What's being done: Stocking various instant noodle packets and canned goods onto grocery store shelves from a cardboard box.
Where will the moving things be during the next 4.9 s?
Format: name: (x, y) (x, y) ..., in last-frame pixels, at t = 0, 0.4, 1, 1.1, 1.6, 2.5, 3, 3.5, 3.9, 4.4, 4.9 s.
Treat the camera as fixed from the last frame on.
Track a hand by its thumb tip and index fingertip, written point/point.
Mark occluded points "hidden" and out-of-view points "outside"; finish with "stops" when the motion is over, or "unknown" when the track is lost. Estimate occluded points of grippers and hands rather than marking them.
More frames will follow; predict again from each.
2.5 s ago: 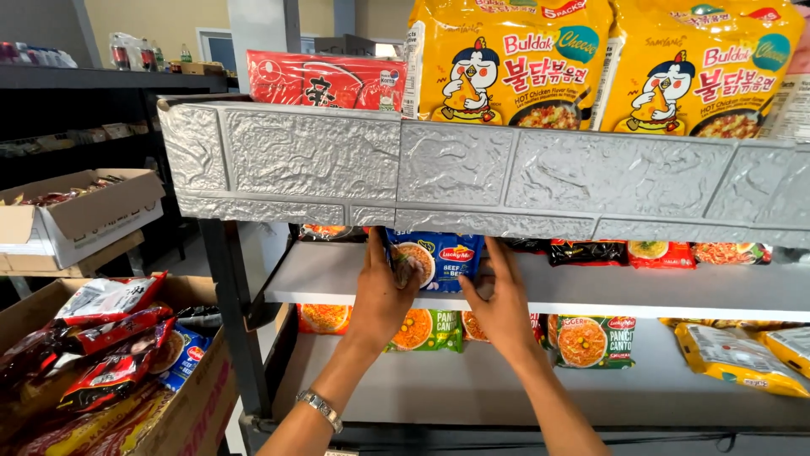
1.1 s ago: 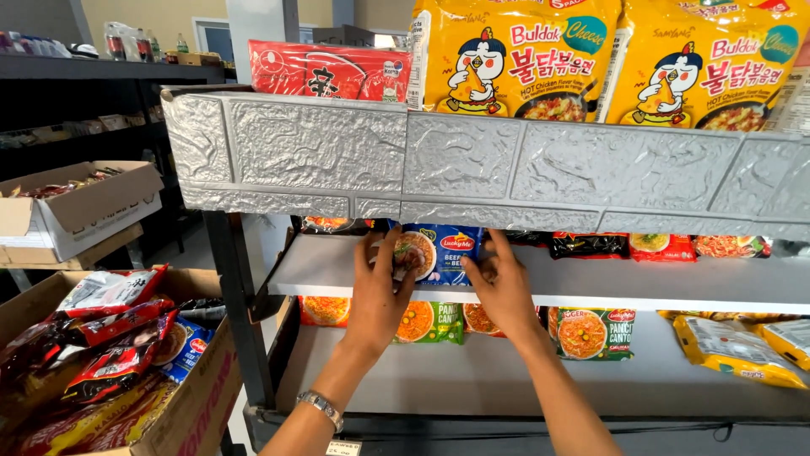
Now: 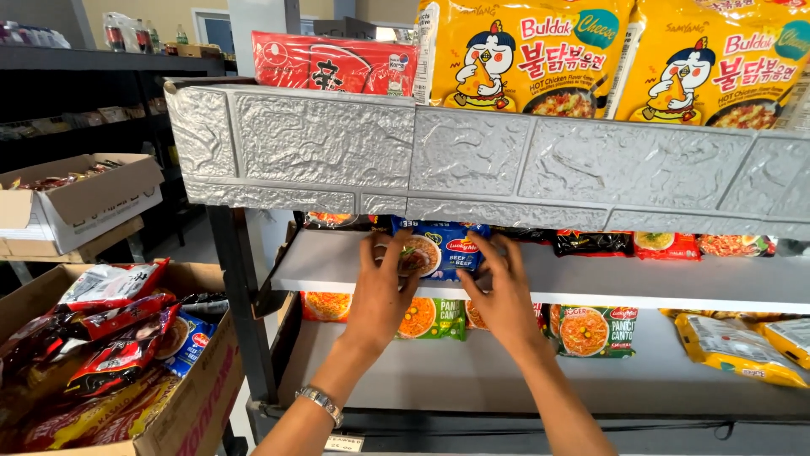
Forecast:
blue Lucky Me beef noodle packet: (438, 253) (437, 253) (436, 252) (437, 253) (435, 253) (434, 253) (435, 252) (435, 252) (435, 252) (441, 264) (440, 303)
left hand: (415, 274)/(408, 230) (414, 270)/(407, 226) (418, 270)/(408, 223) (417, 272)/(406, 224) (411, 264)/(402, 225) (411, 269)/(404, 232) (416, 269)/(408, 227) (414, 278)/(383, 226) (408, 283)/(374, 233) (417, 282)/(397, 246) (398, 314)/(391, 283)
right hand: (461, 273)/(473, 233) (457, 271)/(472, 228) (450, 276)/(470, 224) (452, 278)/(472, 225) (455, 273)/(470, 226) (456, 266)/(468, 232) (449, 272)/(463, 234) (449, 281)/(471, 231) (456, 286)/(490, 232) (461, 295)/(500, 239) (470, 382)/(450, 337)

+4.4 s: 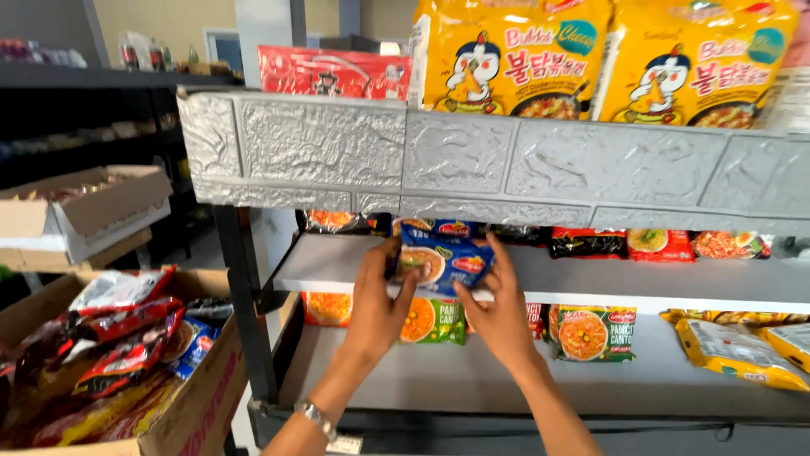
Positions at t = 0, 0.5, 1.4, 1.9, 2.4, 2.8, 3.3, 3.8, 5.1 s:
blue Lucky Me beef noodle packet: (440, 265) (436, 313) (439, 241) (437, 248) (436, 241) (439, 244) (440, 260) stops
blue Lucky Me beef noodle packet: (190, 346) (190, 346) (190, 346) (190, 346) (190, 346) (190, 346) (190, 346) (190, 346) (96, 405)
left hand: (415, 273)/(395, 239) (396, 301)/(390, 273) (416, 231)/(417, 205) (429, 232)/(417, 219) (423, 258)/(403, 209) (428, 249)/(410, 214) outside outside (11, 392)/(36, 354)
right hand: (456, 286)/(492, 233) (464, 364)/(444, 320) (447, 212)/(456, 193) (435, 200)/(446, 178) (452, 259)/(478, 218) (445, 252)/(474, 207) outside/(353, 448) outside/(83, 454) (52, 392)/(74, 365)

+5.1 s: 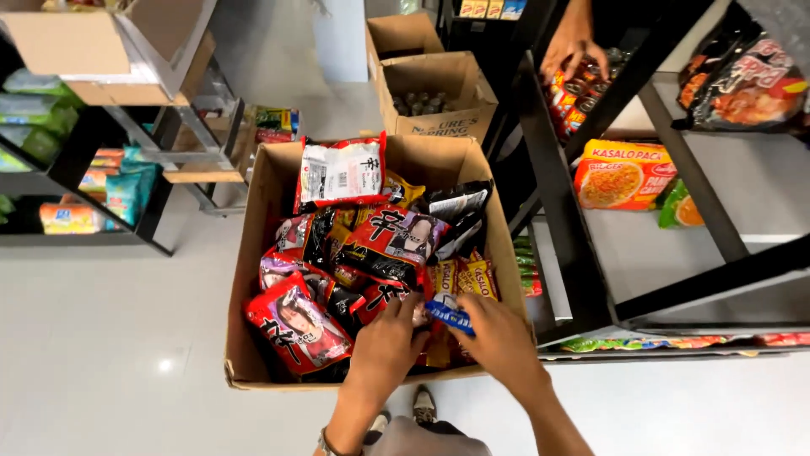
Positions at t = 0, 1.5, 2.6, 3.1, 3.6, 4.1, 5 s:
blue Lucky Me beef noodle packet: (445, 314) outside outside outside outside outside outside
left hand: (424, 335)/(413, 293) outside outside outside outside outside outside
right hand: (454, 329)/(461, 303) outside outside outside outside outside outside

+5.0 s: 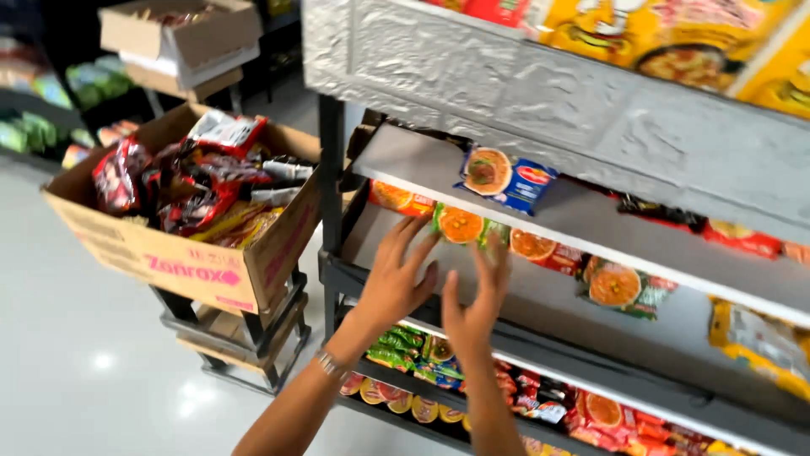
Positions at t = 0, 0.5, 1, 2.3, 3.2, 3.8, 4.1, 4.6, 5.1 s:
red Shin Ramyun packet: (120, 176) (120, 176) (120, 176) (104, 200) (61, 212) outside outside outside (573, 426)
red Shin Ramyun packet: hidden hidden (115, 147) (115, 147) (58, 169) (73, 428) outside outside outside
left hand: (430, 269)/(434, 235) (153, 314)/(141, 290) (42, 239)/(37, 216) (52, 183)/(73, 159) (8, 167)/(16, 149) (29, 408)/(43, 400) outside outside/(483, 440) (577, 444)/(575, 398)
right hand: (456, 271)/(476, 242) (220, 282)/(214, 271) (116, 220)/(111, 207) (83, 124)/(104, 119) (48, 198)/(71, 174) (41, 451)/(102, 451) outside outside outside

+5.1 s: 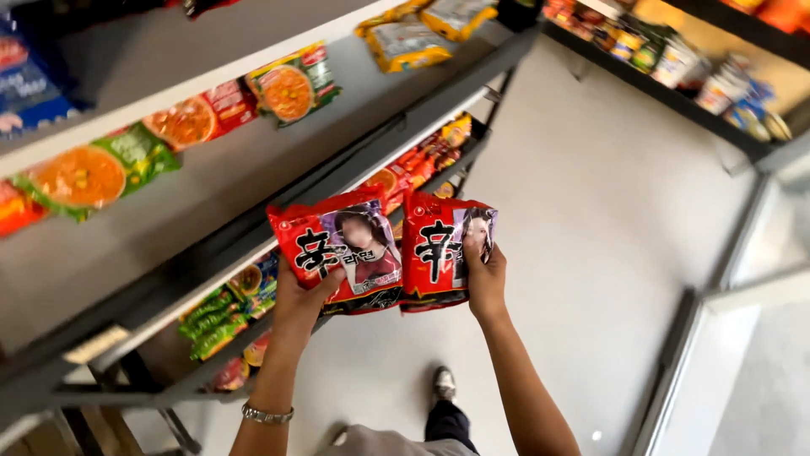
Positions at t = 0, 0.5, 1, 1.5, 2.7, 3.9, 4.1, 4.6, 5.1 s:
red Shin Ramyun packet: (339, 252) (304, 233) (265, 201) (206, 39) outside hidden hidden hidden hidden
red Shin Ramyun packet: (447, 251) (387, 197) (354, 157) (356, 21) outside outside stops
left hand: (339, 273)/(313, 240) (320, 260)/(261, 247) (305, 239)/(217, 205) (250, 92)/(116, 2) (150, 24)/outside (124, 406)/(72, 395) outside outside outside
right hand: (469, 237)/(459, 237) (399, 177)/(392, 175) (374, 144)/(367, 140) (387, 7)/outside (269, 12)/outside (208, 305)/(184, 301) outside outside outside

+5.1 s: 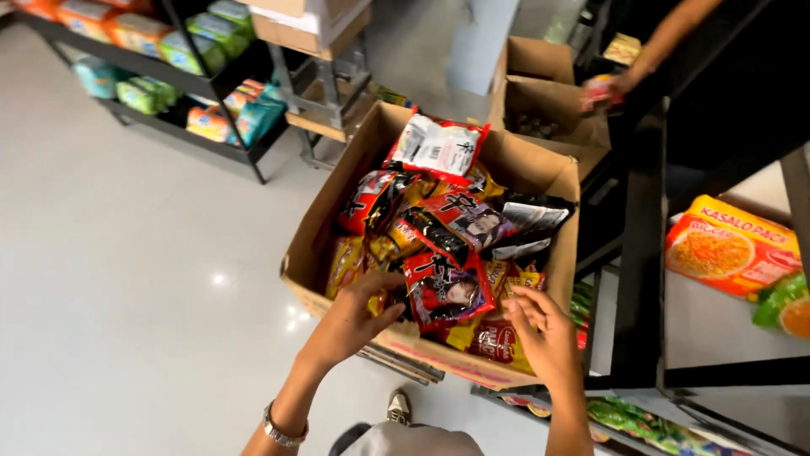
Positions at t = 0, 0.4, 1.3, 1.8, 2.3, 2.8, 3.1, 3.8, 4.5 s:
red Shin Ramyun packet: (458, 223) (466, 222) outside outside outside outside outside outside outside
left hand: (404, 310)/(405, 281) (433, 258)/(461, 210) (486, 423)/(528, 364) outside outside outside outside outside outside
right hand: (511, 309)/(513, 291) (485, 287)/(497, 274) outside outside outside outside outside outside outside

